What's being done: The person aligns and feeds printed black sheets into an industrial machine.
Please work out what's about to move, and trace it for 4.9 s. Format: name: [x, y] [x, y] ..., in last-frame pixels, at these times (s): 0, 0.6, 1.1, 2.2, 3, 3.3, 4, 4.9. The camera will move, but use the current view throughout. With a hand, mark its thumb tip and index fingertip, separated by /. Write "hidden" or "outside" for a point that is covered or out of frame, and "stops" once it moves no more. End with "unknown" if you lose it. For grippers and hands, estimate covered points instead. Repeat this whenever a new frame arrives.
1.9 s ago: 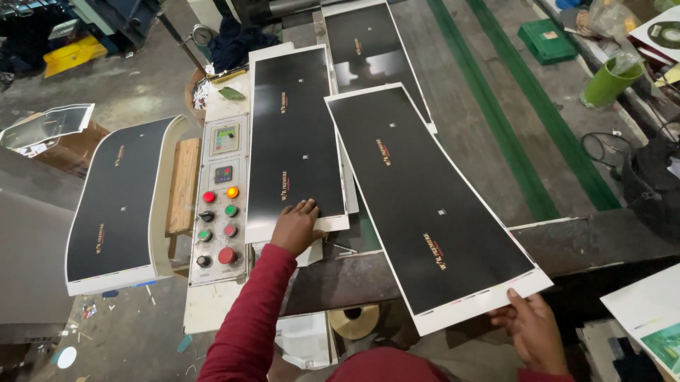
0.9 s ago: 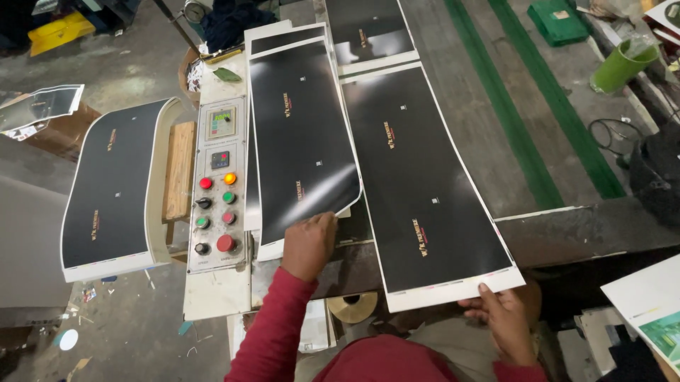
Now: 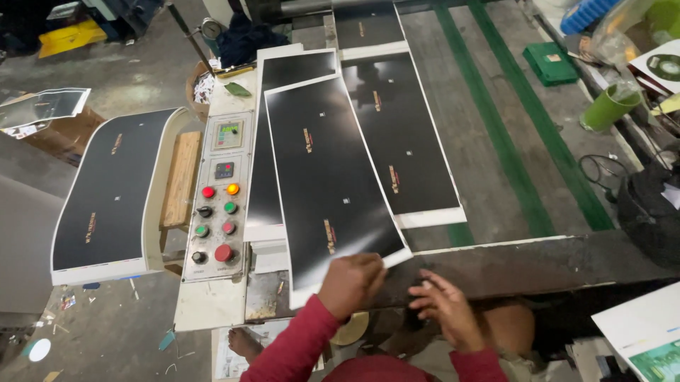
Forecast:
black printed sheet: [327, 186] [388, 204] [437, 227] [416, 191] [387, 50] stops
black printed sheet: [266, 149] [266, 149] [266, 149] [310, 154] [348, 183] [374, 194] [442, 221] [436, 210]
black printed sheet: hidden hidden hidden [276, 147] [276, 147] [276, 147] [276, 147] [318, 157]
left hand: [384, 268]/[378, 265] [350, 241]/[348, 231] [328, 237]/[321, 215] [334, 230]/[331, 230] [407, 281]/[400, 275] [399, 281]/[396, 266] [331, 235]/[326, 216] [346, 232]/[342, 233]
right hand: [429, 284]/[422, 272] [466, 287]/[461, 285] [528, 319]/[521, 317] [475, 281]/[468, 281] [424, 288]/[414, 282] [440, 286]/[431, 281] [535, 326]/[525, 324] [496, 322]/[487, 320]

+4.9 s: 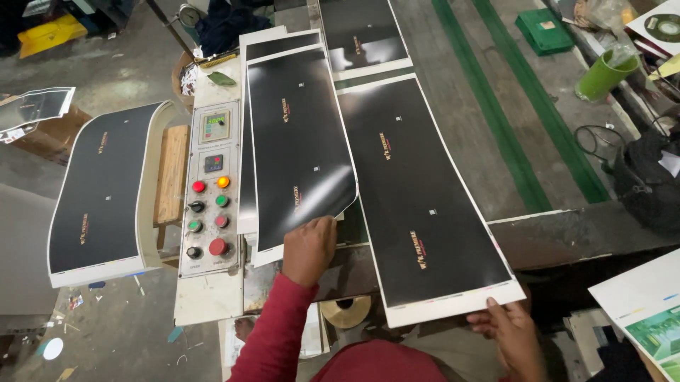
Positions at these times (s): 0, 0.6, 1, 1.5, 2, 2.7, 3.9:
black printed sheet: [419, 196] [387, 147] [385, 99] stops
black printed sheet: [299, 146] [289, 154] [319, 180] [371, 189] [432, 203] [428, 206] [344, 6]
black printed sheet: [280, 46] [280, 46] [280, 46] [280, 46] [280, 46] [288, 117] [332, 181]
left hand: [334, 222]/[331, 223] [322, 228]/[318, 227] [386, 271]/[380, 265] [345, 235]/[344, 227] [312, 222]/[307, 205] [287, 194]/[281, 199] [400, 277]/[392, 273]
right hand: [491, 299]/[482, 298] [451, 223]/[447, 220] [412, 277]/[403, 270] [461, 270]/[451, 264] [520, 302]/[510, 297] [506, 310]/[497, 309] [412, 274]/[401, 278]

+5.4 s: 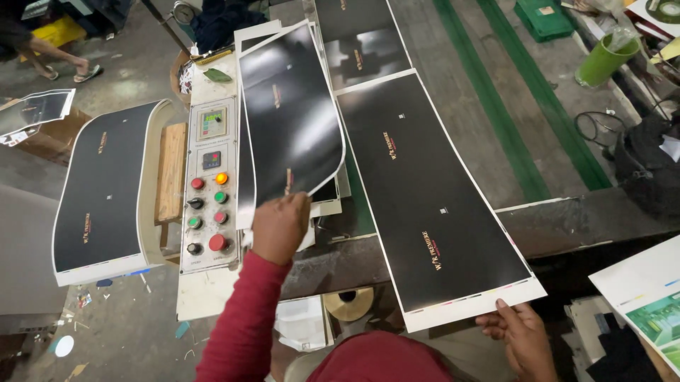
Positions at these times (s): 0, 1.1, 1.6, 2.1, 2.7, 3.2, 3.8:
black printed sheet: [427, 196] [353, 42] stops
black printed sheet: [289, 125] [285, 162] [346, 187] [414, 206] [437, 215] [431, 202] [385, 154]
black printed sheet: [323, 189] [323, 189] [323, 189] [323, 189] [269, 115] [288, 138] [264, 145]
left hand: [307, 198]/[302, 206] [349, 237]/[345, 236] [387, 263]/[378, 253] [319, 225]/[305, 191] [285, 184]/[284, 185] [319, 211]/[316, 212] [300, 213]/[298, 213]
right hand: [501, 301]/[492, 301] [443, 255]/[438, 242] [436, 267]/[428, 263] [515, 291]/[505, 291] [534, 314]/[525, 311] [514, 306]/[506, 301] [448, 235]/[443, 234]

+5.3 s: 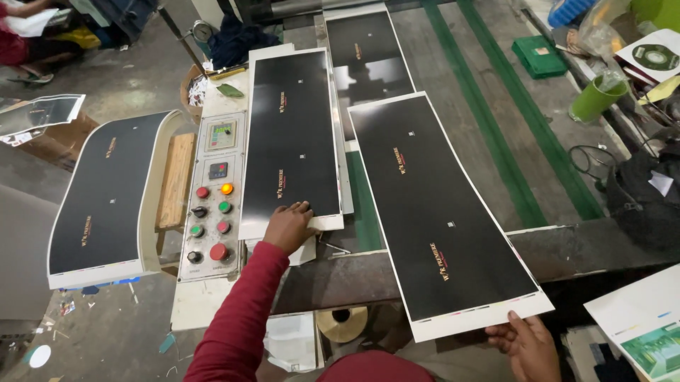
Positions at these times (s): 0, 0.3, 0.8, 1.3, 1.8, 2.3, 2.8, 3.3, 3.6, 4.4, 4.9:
black printed sheet: [436, 212] [433, 216] [417, 211] [399, 174] [368, 65] stops
black printed sheet: [291, 138] [291, 130] [300, 155] [298, 162] [317, 178] [370, 193] [413, 216] [428, 222] [424, 219] [394, 159] [365, 52]
black printed sheet: hidden [258, 142] [258, 142] [258, 142] [258, 142] [258, 142] [258, 142] [291, 134] [306, 148] [273, 163] [342, 191]
left hand: [316, 231]/[310, 212] [299, 199]/[296, 201] [325, 224]/[322, 229] [323, 230]/[320, 232] [372, 258]/[369, 255] [363, 246]/[361, 238] [320, 230]/[313, 210] [303, 196]/[300, 200] [326, 222]/[322, 224] [329, 233]/[324, 234] [408, 295]/[400, 286]
right hand: [513, 313]/[504, 309] [508, 325]/[499, 320] [480, 321]/[473, 320] [454, 262]/[449, 261] [425, 274]/[418, 264] [455, 276]/[446, 272] [503, 305]/[496, 303] [514, 324]/[505, 321] [501, 325]/[493, 324] [459, 252]/[454, 248] [415, 284]/[401, 286]

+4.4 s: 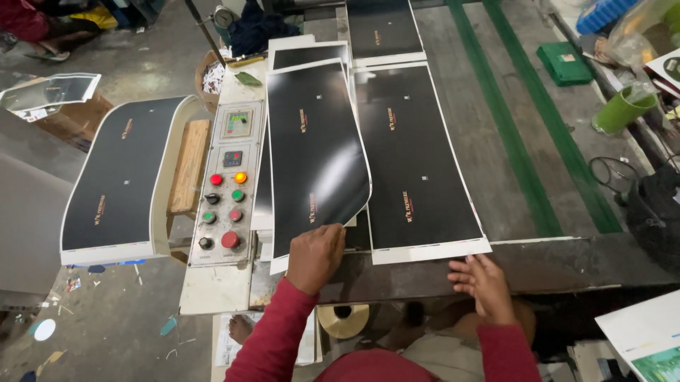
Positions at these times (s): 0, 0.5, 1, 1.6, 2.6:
black printed sheet: [414, 161] [401, 52] stops
black printed sheet: [316, 159] [367, 190] [432, 200] [452, 226] [421, 185]
black printed sheet: [308, 55] [308, 55] [308, 55] [312, 128] [317, 162]
left hand: [343, 231]/[339, 232] [420, 298]/[411, 289] [346, 224]/[342, 211] [323, 191]/[320, 191] [351, 231]/[346, 233]
right hand: [470, 259]/[465, 255] [425, 288]/[410, 289] [495, 298]/[488, 297] [527, 332]/[521, 331] [468, 270]/[461, 271]

